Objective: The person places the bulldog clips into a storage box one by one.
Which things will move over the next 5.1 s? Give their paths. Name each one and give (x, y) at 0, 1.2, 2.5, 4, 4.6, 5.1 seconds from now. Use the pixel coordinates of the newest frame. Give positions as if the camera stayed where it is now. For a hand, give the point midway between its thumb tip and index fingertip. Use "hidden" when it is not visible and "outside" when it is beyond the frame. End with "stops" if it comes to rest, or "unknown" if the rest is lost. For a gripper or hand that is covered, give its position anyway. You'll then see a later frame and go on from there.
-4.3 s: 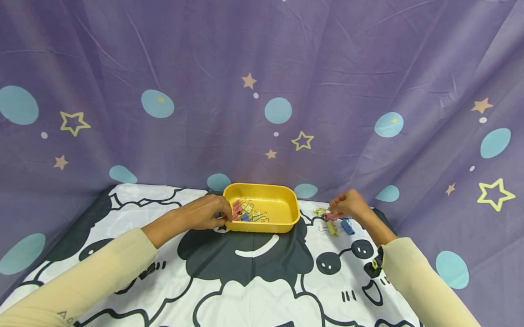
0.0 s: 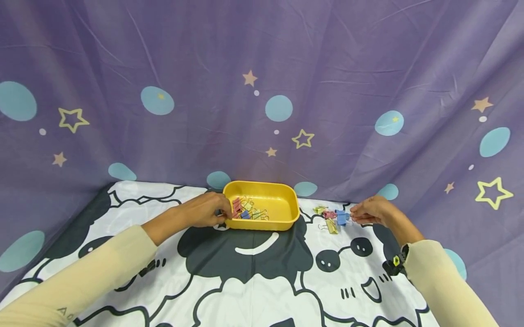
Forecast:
blue bulldog clip: (342, 220) (318, 200) (286, 196) (264, 214) stops
right hand: (345, 214) (324, 194) (290, 190) (266, 208) (276, 203) (286, 198)

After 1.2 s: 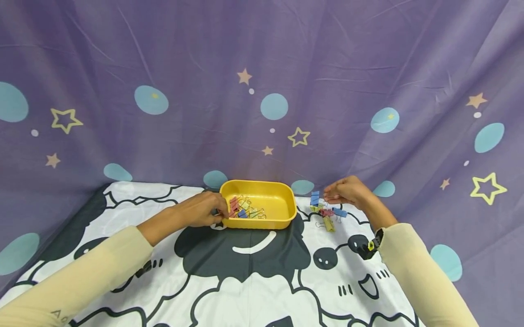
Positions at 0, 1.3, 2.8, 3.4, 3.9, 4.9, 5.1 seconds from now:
blue bulldog clip: (315, 198) (283, 194) (261, 213) stops
right hand: (320, 192) (287, 189) (263, 207) (273, 201) (283, 197) (304, 196) (309, 199)

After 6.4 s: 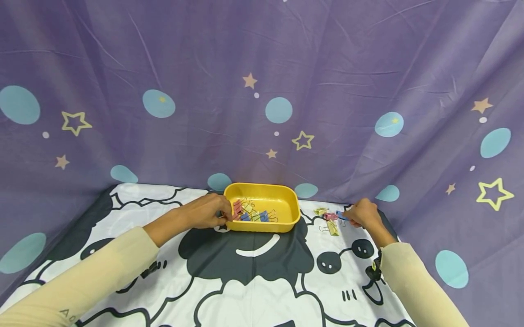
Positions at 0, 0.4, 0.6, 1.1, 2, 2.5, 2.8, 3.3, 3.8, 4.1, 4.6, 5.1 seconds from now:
blue bulldog clip: (341, 215) (343, 216) (343, 216) (343, 218) (345, 219) (345, 214) (344, 211) (340, 208) (334, 205) (332, 202) (325, 199) (318, 198)
right hand: (340, 217) (342, 216) (343, 216) (348, 216) (350, 216) (349, 212) (347, 209) (344, 205) (338, 201) (336, 198) (329, 194) (322, 192)

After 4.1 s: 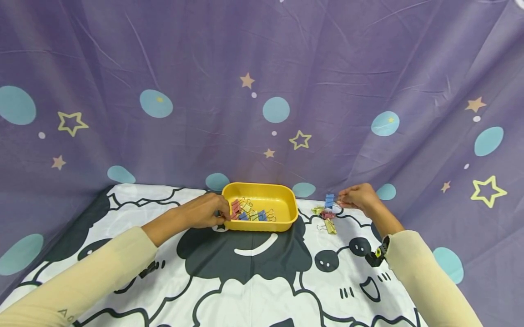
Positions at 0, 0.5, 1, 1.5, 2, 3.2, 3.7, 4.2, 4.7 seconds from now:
blue bulldog clip: (329, 201) (323, 198) (316, 197) (305, 195) (295, 196) (280, 206) (275, 213) (272, 217) (272, 217)
right hand: (334, 196) (326, 193) (319, 191) (308, 189) (298, 189) (282, 198) (276, 206) (280, 201) (290, 197)

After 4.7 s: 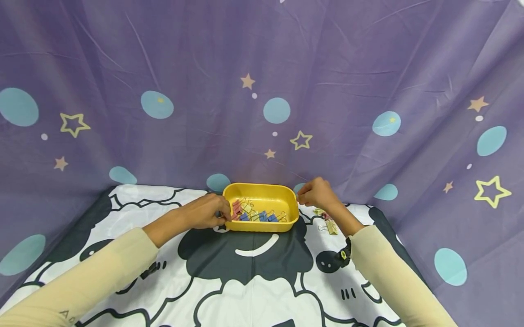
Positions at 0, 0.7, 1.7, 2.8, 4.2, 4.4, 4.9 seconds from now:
pink bulldog clip: (326, 216) (326, 216) (326, 216) (329, 215) (332, 206) (332, 201) (330, 197)
right hand: (291, 197) (306, 201) (330, 214) (327, 217) (330, 214) (330, 209) (330, 201)

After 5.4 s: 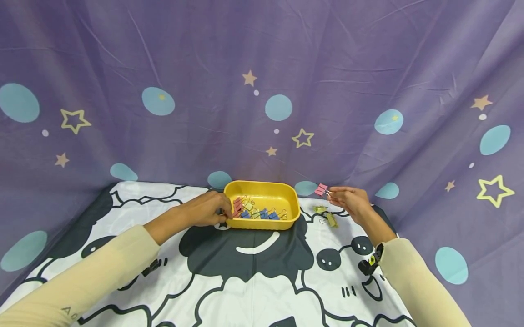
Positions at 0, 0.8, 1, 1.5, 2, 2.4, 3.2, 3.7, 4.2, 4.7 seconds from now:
pink bulldog clip: (321, 190) (298, 185) (292, 186) (282, 189) (273, 195) (265, 196) (254, 204) stops
right hand: (324, 191) (302, 185) (295, 184) (283, 186) (273, 190) (264, 191) (254, 197) (263, 192) (271, 190) (278, 188)

